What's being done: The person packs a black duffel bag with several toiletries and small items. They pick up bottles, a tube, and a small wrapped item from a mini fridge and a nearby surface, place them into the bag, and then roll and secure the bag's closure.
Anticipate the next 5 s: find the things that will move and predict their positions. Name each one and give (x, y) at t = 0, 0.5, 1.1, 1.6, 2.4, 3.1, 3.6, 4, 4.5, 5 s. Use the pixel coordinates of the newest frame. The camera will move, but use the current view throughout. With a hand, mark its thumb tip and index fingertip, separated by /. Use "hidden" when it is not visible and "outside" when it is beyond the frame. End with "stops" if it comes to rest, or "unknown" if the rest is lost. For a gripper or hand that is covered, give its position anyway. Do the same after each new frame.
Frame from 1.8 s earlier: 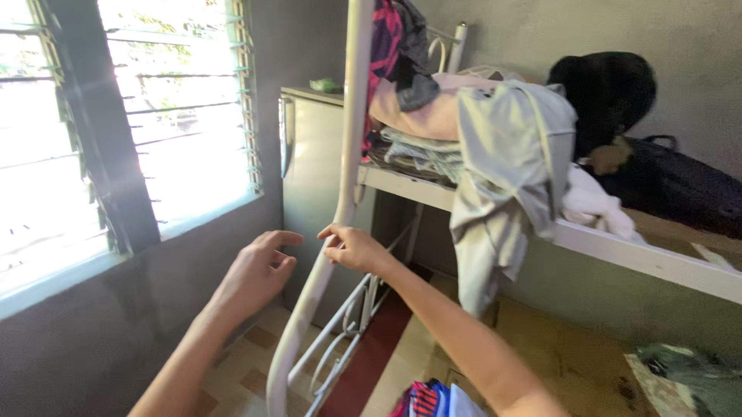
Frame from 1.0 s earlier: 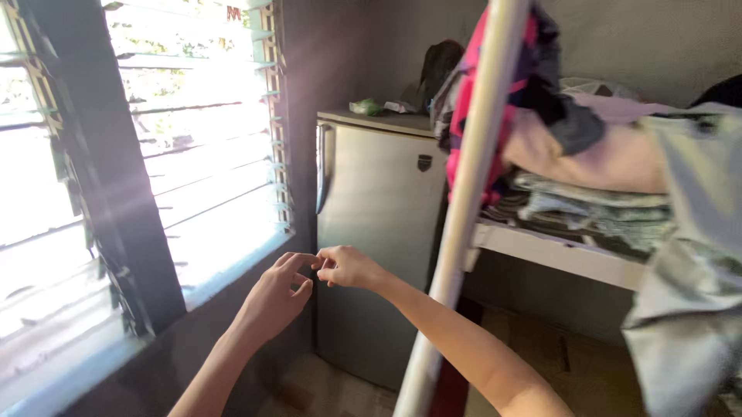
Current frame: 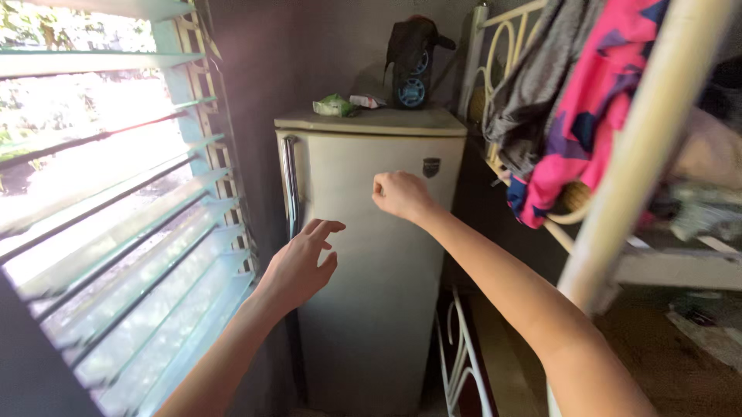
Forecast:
bunch of keys with black fob: hidden hidden (331, 86) (334, 96) (392, 256) outside outside outside outside outside
left hand: (334, 257)/(341, 229) (327, 122)/(333, 99) (330, 103)/(323, 93) (334, 112)/(327, 107) (380, 282)/(392, 281) outside outside outside outside outside
right hand: (377, 193)/(381, 194) (346, 95)/(349, 96) (326, 97)/(339, 98) (338, 102)/(348, 99) (403, 266)/(402, 273) outside outside outside outside outside

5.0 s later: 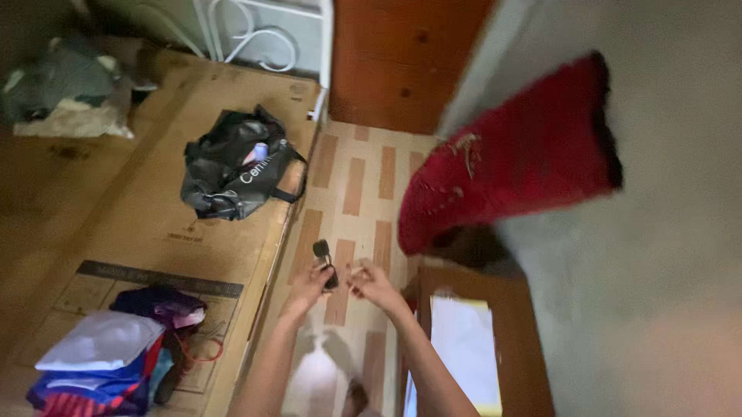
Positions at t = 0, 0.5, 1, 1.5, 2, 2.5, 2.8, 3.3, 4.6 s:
bunch of keys with black fob: (327, 269) (285, 219) (279, 188) (275, 169) hidden hidden hidden hidden hidden
left hand: (327, 272)/(325, 266) (284, 220)/(290, 222) (276, 189)/(278, 192) (275, 171)/(273, 173) (278, 163)/(274, 166) (261, 189)/(255, 185) (249, 239)/(234, 232) (202, 337)/(179, 344) outside
right hand: (349, 278)/(347, 270) (321, 218)/(317, 213) (310, 159)/(307, 159) (309, 146)/(306, 147) (310, 147)/(308, 148) (294, 150)/(293, 154) (272, 202)/(268, 205) (235, 308)/(230, 314) outside

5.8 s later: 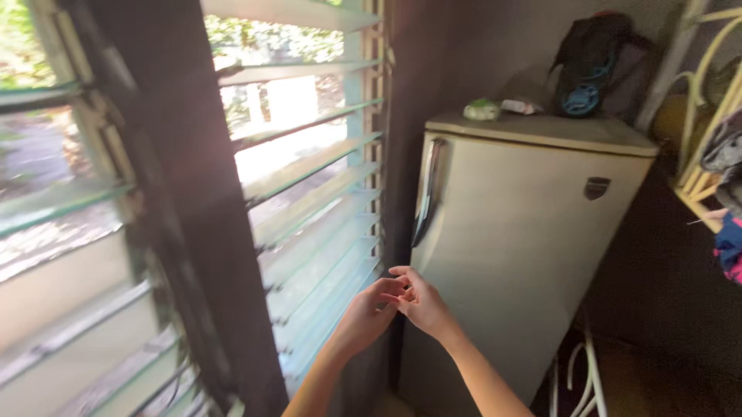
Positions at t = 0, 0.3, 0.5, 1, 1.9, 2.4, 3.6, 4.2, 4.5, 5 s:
green and white plastic packet: (481, 110) (481, 110) (481, 110) (443, 113) (489, 136) (540, 362) outside outside hidden hidden
left hand: (395, 302)/(400, 283) (415, 232)/(424, 214) (428, 185)/(438, 167) (448, 137)/(449, 120) (468, 158)/(468, 141) (528, 363)/(533, 366) outside outside unknown
right hand: (394, 299)/(392, 273) (417, 222)/(412, 199) (436, 172)/(436, 149) (455, 121)/(453, 99) (503, 148)/(509, 142) (541, 383)/(543, 378) outside outside unknown

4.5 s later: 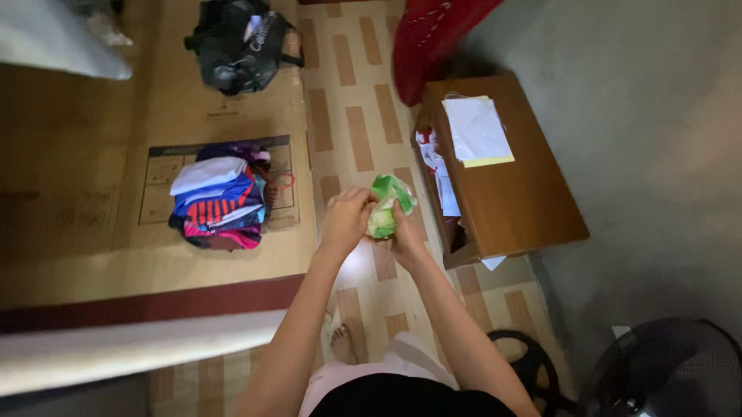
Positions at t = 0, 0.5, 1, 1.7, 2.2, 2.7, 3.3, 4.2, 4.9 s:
green and white plastic packet: (390, 206) (385, 158) (389, 103) (355, 51) (344, 21) outside outside outside (258, 46)
left hand: (373, 205)/(373, 201) (390, 156)/(384, 146) (385, 83)/(358, 73) (342, 24)/(331, 16) outside outside outside outside outside
right hand: (396, 202)/(383, 199) (403, 145)/(383, 150) (412, 93)/(391, 90) (369, 23)/(366, 20) outside/(353, 2) outside outside outside outside

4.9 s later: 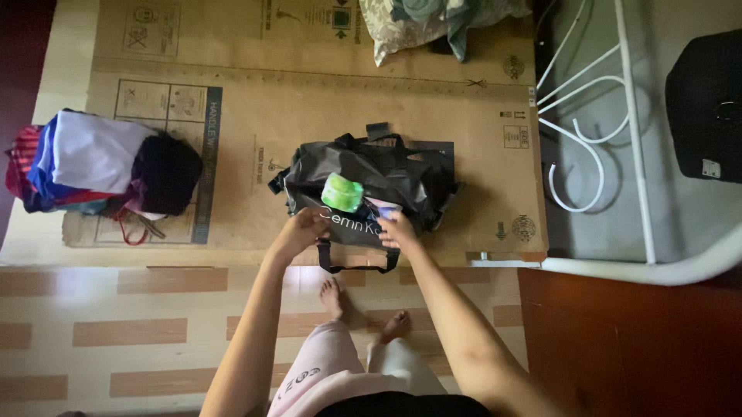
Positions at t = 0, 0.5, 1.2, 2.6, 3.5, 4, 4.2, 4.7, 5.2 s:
black duffel bag with white lettering: (369, 189) (369, 189) (369, 189) (381, 188) (374, 184) (378, 185) (377, 188) (383, 204) (385, 198)
left hand: (326, 222)/(327, 214) (335, 223)/(334, 217) (359, 236)/(361, 233) (341, 221)/(344, 199) (346, 210)/(345, 201) (358, 228)/(352, 220) (358, 223)/(354, 212) (340, 206)/(335, 192) (346, 212)/(332, 180)
right hand: (377, 219)/(381, 215) (401, 241)/(405, 233) (386, 231)/(388, 222) (417, 240)/(416, 220) (421, 242)/(417, 230) (418, 234)/(420, 237) (417, 238)/(419, 240) (418, 235)/(423, 237) (412, 235)/(438, 215)

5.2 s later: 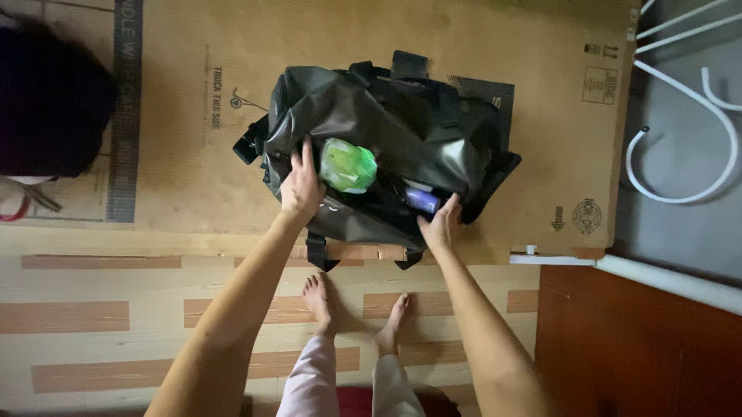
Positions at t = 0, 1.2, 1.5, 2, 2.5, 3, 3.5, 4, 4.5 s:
black duffel bag with white lettering: (383, 158) (372, 152) (369, 150) (352, 147) (355, 147) (357, 152) (359, 148) (353, 146) (343, 146)
left hand: (324, 189)/(300, 138) (303, 178)/(291, 127) (341, 207)/(344, 166) (435, 233)/(436, 201) (457, 222)/(449, 197) (449, 211)/(445, 208) (446, 213)/(433, 214) (435, 205)/(429, 198) (344, 179)/(332, 176)
right hand: (419, 217)/(459, 191) (444, 197)/(443, 186) (458, 201)/(455, 187) (447, 209)/(453, 193) (446, 209)/(452, 209) (453, 211)/(455, 207) (453, 214)/(461, 203) (453, 206)/(461, 199) (450, 206)/(463, 202)

